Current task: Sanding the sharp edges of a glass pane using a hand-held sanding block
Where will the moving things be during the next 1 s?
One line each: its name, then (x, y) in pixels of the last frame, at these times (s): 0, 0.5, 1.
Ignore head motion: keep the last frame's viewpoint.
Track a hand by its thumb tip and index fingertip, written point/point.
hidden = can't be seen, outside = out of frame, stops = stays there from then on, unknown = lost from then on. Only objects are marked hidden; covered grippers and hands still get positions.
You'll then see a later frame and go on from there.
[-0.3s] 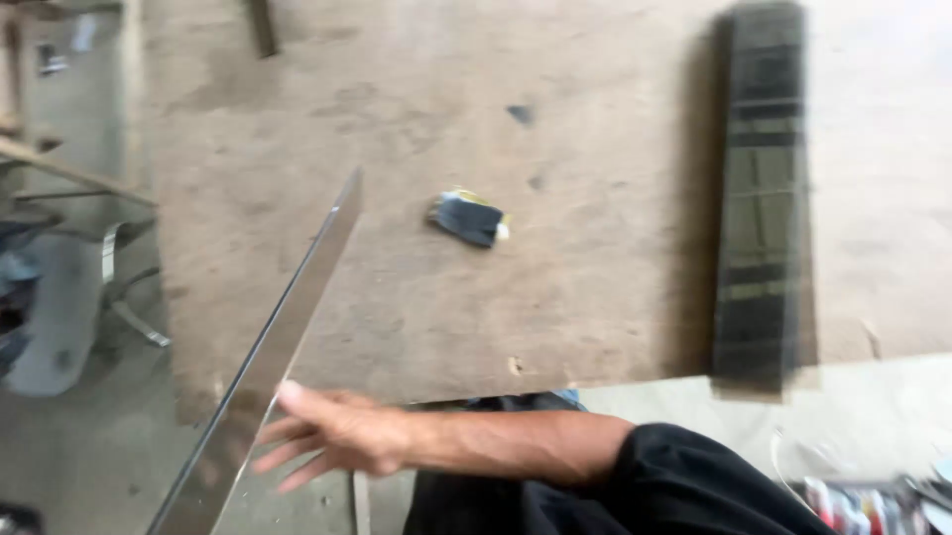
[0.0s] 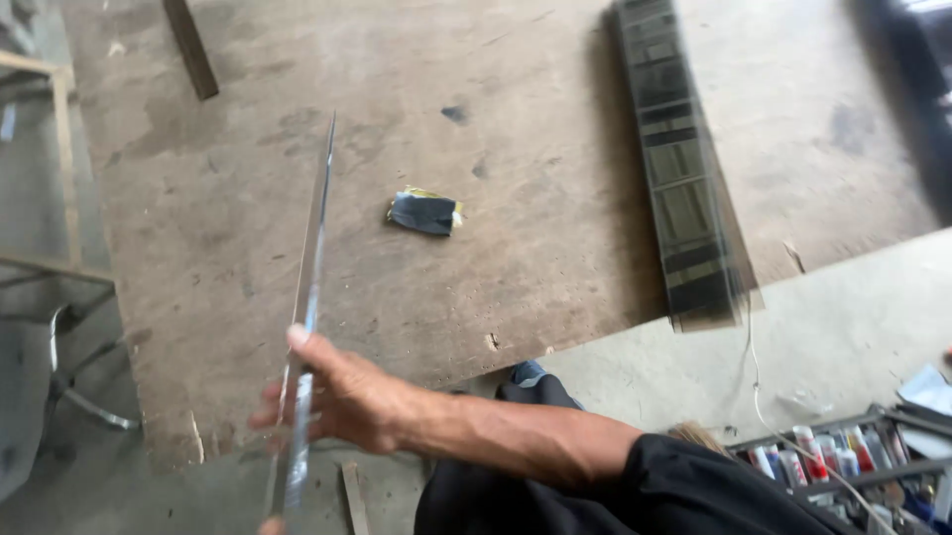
long tinted glass pane: (305, 334) (640, 198) (690, 161)
left hand: (315, 511)/(315, 484) (476, 477)/(463, 428) (543, 390)/(535, 353)
right hand: (293, 332)/(280, 378) (620, 274)/(679, 243) (661, 216)/(735, 175)

